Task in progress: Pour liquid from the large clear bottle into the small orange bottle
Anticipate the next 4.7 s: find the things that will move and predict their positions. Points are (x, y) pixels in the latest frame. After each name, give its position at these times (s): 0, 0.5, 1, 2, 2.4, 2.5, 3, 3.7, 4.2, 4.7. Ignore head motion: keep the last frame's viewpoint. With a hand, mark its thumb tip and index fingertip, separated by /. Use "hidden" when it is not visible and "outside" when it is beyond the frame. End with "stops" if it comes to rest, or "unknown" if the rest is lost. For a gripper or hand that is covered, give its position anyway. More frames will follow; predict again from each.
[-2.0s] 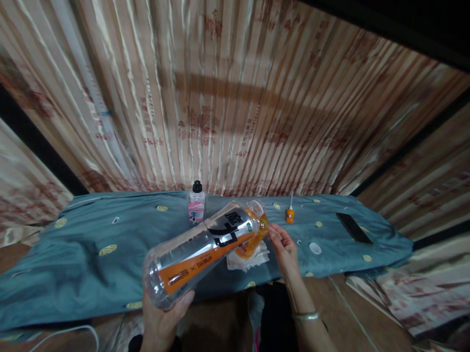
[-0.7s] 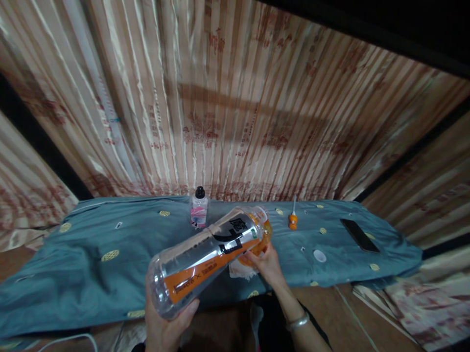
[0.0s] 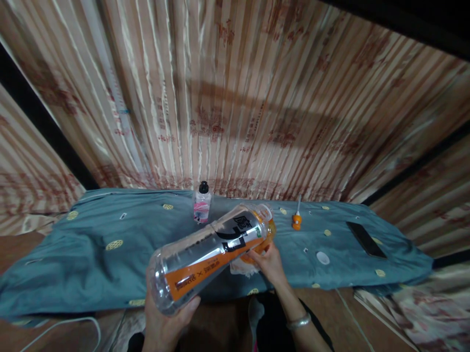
left hand: (193, 288)/(170, 258) (190, 287)/(170, 264) (191, 287)/(171, 276) (193, 285)/(175, 266) (193, 286)/(174, 273) (195, 285)/(174, 273) (196, 287)/(175, 276) (196, 288)/(174, 262) (195, 287)/(172, 258) (195, 286)/(162, 251)

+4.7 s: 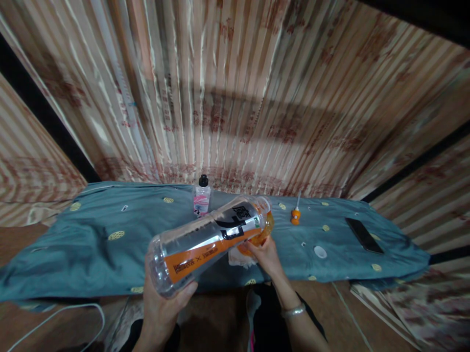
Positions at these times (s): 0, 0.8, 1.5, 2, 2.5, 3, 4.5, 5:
left hand: (193, 271)/(162, 240) (194, 274)/(172, 250) (190, 271)/(170, 247) (190, 277)/(169, 258) (192, 279)/(171, 265) (194, 273)/(172, 261) (191, 272)/(172, 263) (195, 274)/(175, 263)

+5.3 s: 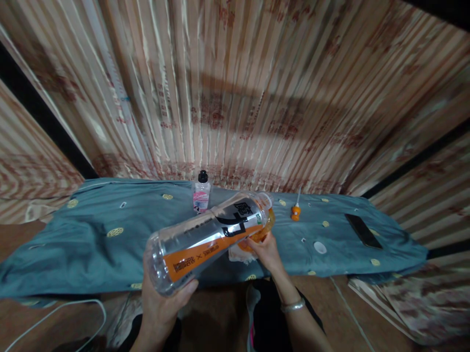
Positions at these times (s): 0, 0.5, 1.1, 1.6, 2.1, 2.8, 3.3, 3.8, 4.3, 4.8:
left hand: (194, 270)/(173, 259) (189, 269)/(169, 261) (193, 269)/(173, 260) (192, 268)/(173, 260) (192, 270)/(173, 259) (190, 273)/(172, 260) (193, 274)/(171, 258) (192, 270)/(172, 249) (195, 270)/(173, 260) (192, 269)/(172, 257)

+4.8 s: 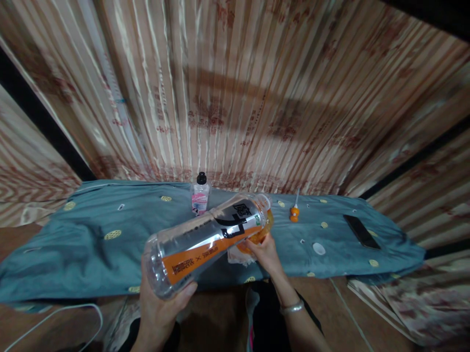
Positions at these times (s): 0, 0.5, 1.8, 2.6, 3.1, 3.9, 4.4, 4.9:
left hand: (190, 271)/(170, 260) (192, 271)/(170, 260) (192, 272)/(160, 239) unknown

